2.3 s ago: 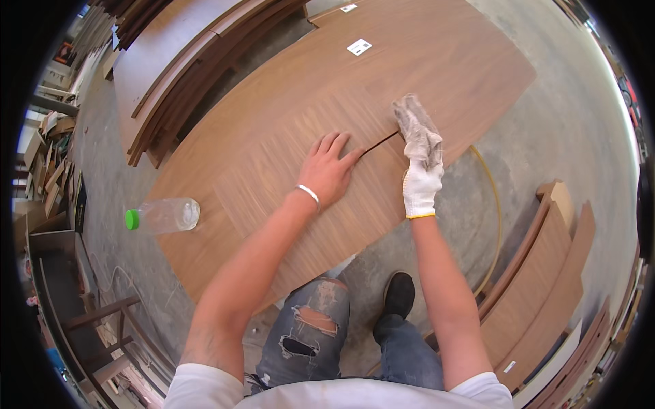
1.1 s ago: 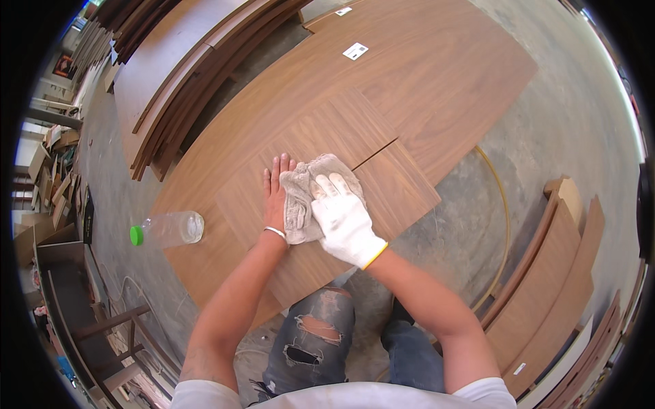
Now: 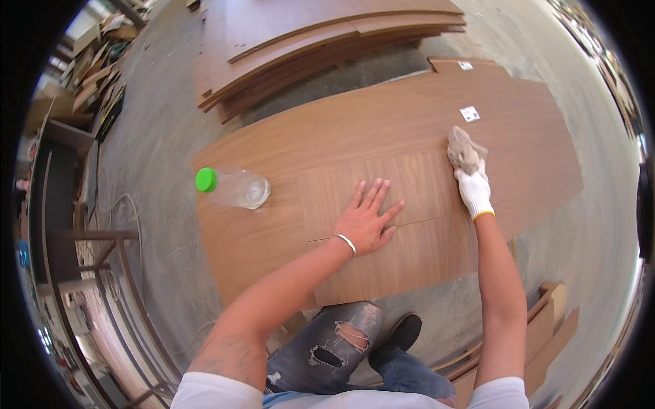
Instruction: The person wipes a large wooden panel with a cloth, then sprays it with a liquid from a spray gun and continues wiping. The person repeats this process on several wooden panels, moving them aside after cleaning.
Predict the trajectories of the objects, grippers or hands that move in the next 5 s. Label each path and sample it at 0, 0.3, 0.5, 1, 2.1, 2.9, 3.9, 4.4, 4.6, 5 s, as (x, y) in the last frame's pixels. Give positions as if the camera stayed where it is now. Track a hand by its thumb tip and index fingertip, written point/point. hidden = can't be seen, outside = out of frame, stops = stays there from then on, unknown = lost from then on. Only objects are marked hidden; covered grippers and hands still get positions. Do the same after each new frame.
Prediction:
beige wiping cloth: (465, 149) (448, 150) (342, 176) (302, 236) (343, 232) (319, 210) (300, 190) (326, 307) (381, 295) (373, 272)
small wooden panel: (374, 192) (372, 194) (393, 194) (387, 193) (396, 186) (401, 192) (397, 195) (387, 188) (382, 190) (393, 193)
left hand: (393, 227)/(403, 201) (411, 231)/(405, 203) (409, 243)/(408, 211) (412, 242)/(422, 214) (366, 171)/(364, 166) (369, 233)/(377, 176) (362, 215)/(365, 197) (348, 225)/(353, 200) (346, 228)/(350, 200) (352, 224)/(368, 198)
right hand: (458, 170)/(470, 154) (433, 170)/(445, 144) (344, 198)/(340, 171) (316, 248)/(298, 236) (339, 241)/(337, 222) (323, 259)/(321, 242) (295, 212)/(296, 183) (344, 320)/(336, 313) (401, 305)/(389, 288) (384, 290)/(383, 283)

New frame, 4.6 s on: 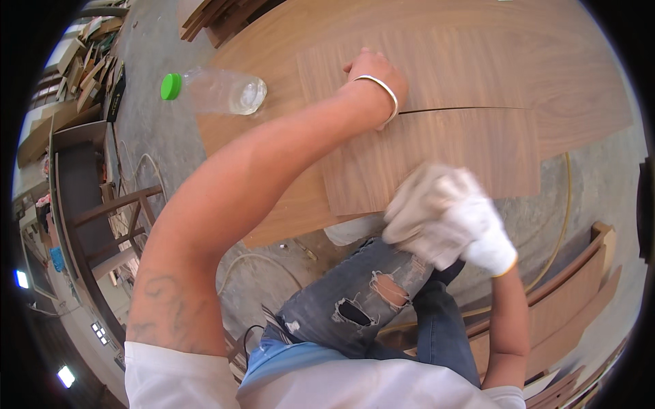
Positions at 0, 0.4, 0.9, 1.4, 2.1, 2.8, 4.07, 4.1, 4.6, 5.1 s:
beige wiping cloth: (425, 213) (412, 179) (517, 133) (515, 136) (528, 97) (400, 164) (492, 183) (507, 178) (601, 193) (571, 119)
small wooden panel: (430, 156) (430, 156) (458, 178) (458, 176) (460, 177) (486, 174) (456, 160) (457, 162) (475, 167) (454, 161)
small wooden panel: (414, 70) (428, 72) (428, 72) (424, 69) (425, 76) (430, 75) (426, 64) (427, 66) (432, 75) (434, 72)
left hand: (372, 121)/(373, 85) (379, 115)/(396, 79) (380, 134)/(413, 117) (371, 137)/(401, 113) (361, 121)/(364, 74) (346, 122)/(352, 81) (339, 116)/(343, 88) (339, 116)/(344, 88) (352, 115)/(357, 88) (451, 203)/(479, 168)
right hand: (450, 227)/(435, 203) (428, 205)/(427, 195) (518, 164)/(524, 138) (517, 168)/(525, 144) (514, 119)/(529, 101) (419, 200)/(416, 167) (493, 216)/(493, 206) (512, 207)/(513, 202) (600, 195)/(599, 187) (530, 213)/(532, 196)

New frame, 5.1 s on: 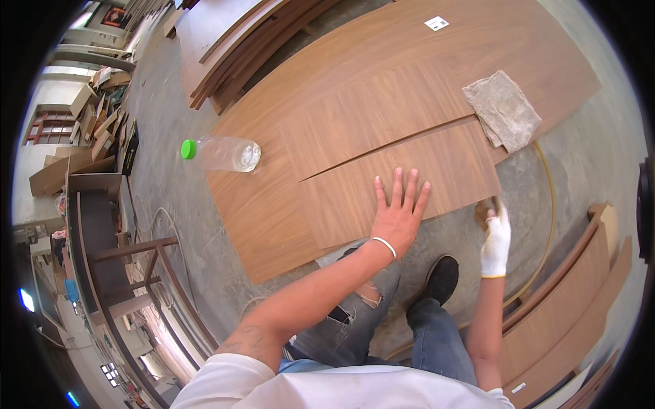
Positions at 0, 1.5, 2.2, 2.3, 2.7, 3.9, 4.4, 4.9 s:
small wooden panel: (404, 182) (554, 298) (570, 308) (569, 311) (577, 294) (581, 304) stops
small wooden panel: (370, 115) (372, 127) (373, 180) (374, 184) (381, 167) (488, 379) (513, 379) (527, 383)
left hand: (411, 218)/(424, 182) (356, 158)/(356, 90) (348, 222)/(353, 173) (342, 227)/(352, 182) (330, 180)/(313, 178) (435, 262)/(439, 263) (431, 265)/(436, 265) (414, 272)/(418, 270)
right hand: (491, 209)/(494, 195) (540, 314)/(546, 299) (557, 299)/(564, 294) (546, 318)/(556, 317) (544, 316)/(557, 317) (486, 398)/(480, 397) (495, 355)/(514, 360) (525, 334)/(542, 337)

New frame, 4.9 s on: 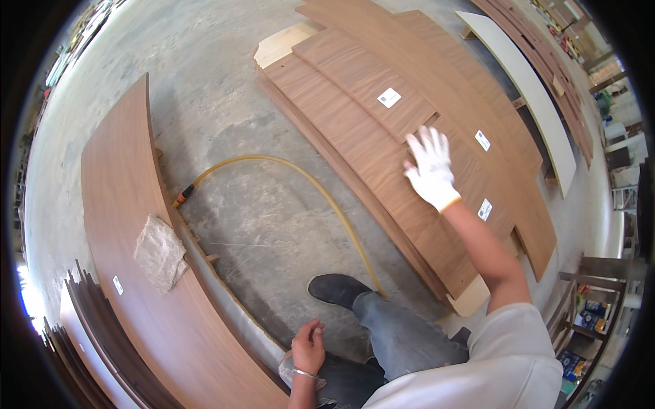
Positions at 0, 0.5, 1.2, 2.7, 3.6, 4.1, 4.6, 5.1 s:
small wooden panel: (364, 83) (367, 78) (380, 74) stops
small wooden panel: (463, 184) (463, 184) (461, 185) (472, 179) (412, 244) stops
yellow spray gun with hose: (180, 199) (180, 199) (180, 199) (180, 199) (180, 199) (204, 177) (161, 225) (252, 169)
left hand: (317, 328)/(318, 321) (320, 326)/(318, 316) (318, 325)/(317, 316) (320, 328)/(321, 317) (273, 356)/(269, 348) (289, 390)/(275, 384) (258, 275)/(272, 258) (358, 254)/(357, 257)
right hand: (407, 165)/(411, 136) (363, 97)/(370, 76) (427, 193)/(440, 167) (517, 187)/(526, 180) (438, 219)/(427, 189) (308, 162)/(307, 152) (353, 283)/(352, 273) (314, 155)/(289, 165)

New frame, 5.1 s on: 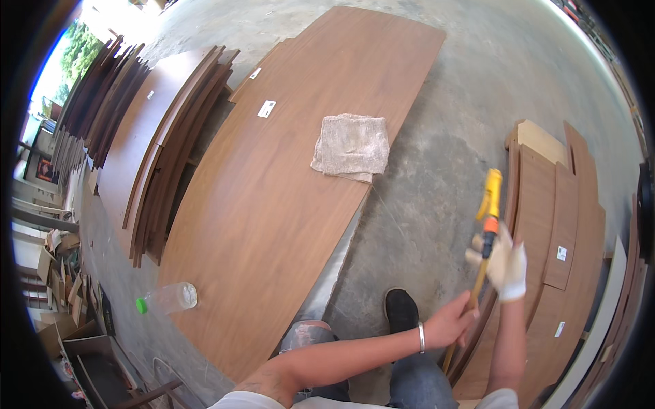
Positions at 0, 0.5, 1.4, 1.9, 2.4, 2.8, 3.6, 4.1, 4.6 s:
beige wiping cloth: (351, 146) (351, 146) (269, 279) (241, 309) (229, 342) (219, 366) (269, 382) (237, 374) (260, 362)
yellow spray gun with hose: (491, 196) (462, 214) (460, 94) (317, 218) (297, 331) (224, 334) (297, 307) (442, 200) (392, 286)
left hand: (477, 312)/(473, 312) (383, 195)/(385, 171) (256, 277)/(251, 267) (239, 319)/(233, 314) (236, 348)/(234, 345) (221, 370)/(220, 368) (265, 384)/(263, 379) (232, 374)/(230, 367) (259, 366)/(256, 358)
right hand: (525, 236)/(497, 218) (460, 216)/(450, 207) (451, 97)/(459, 98) (310, 232)/(316, 220) (298, 344)/(300, 328) (223, 344)/(220, 335) (300, 316)/(296, 297) (439, 213)/(439, 200) (392, 293)/(399, 277)

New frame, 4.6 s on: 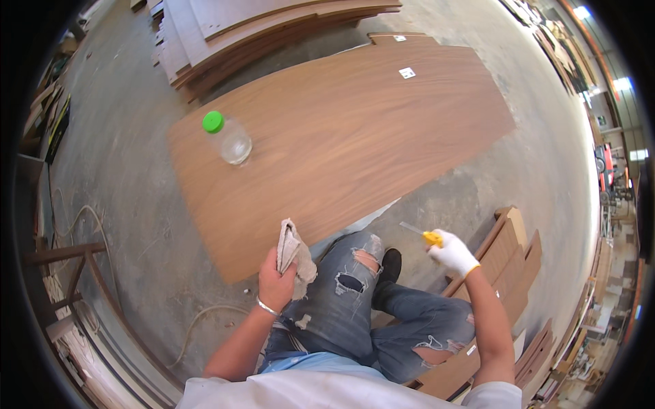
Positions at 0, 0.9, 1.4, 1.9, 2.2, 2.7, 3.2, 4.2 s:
beige wiping cloth: (296, 256) (293, 254) (286, 246) (257, 245) (265, 233) (303, 257) (306, 254) (308, 186)
yellow spray gun with hose: (434, 239) (452, 221) (423, 228) stops
left hand: (294, 259)/(291, 250) (290, 253)/(289, 244) (282, 245)/(279, 235) (248, 240)/(244, 225) (260, 226)/(258, 208) (298, 251)/(299, 237) (300, 254)/(299, 242) (282, 185)/(292, 180)
right hand: (429, 244)/(432, 237) (447, 224)/(443, 221) (432, 224)/(427, 217) (386, 339)/(393, 329) (382, 349)/(399, 341) (351, 329)/(360, 328) (361, 328)/(364, 328) (340, 181)/(344, 159)

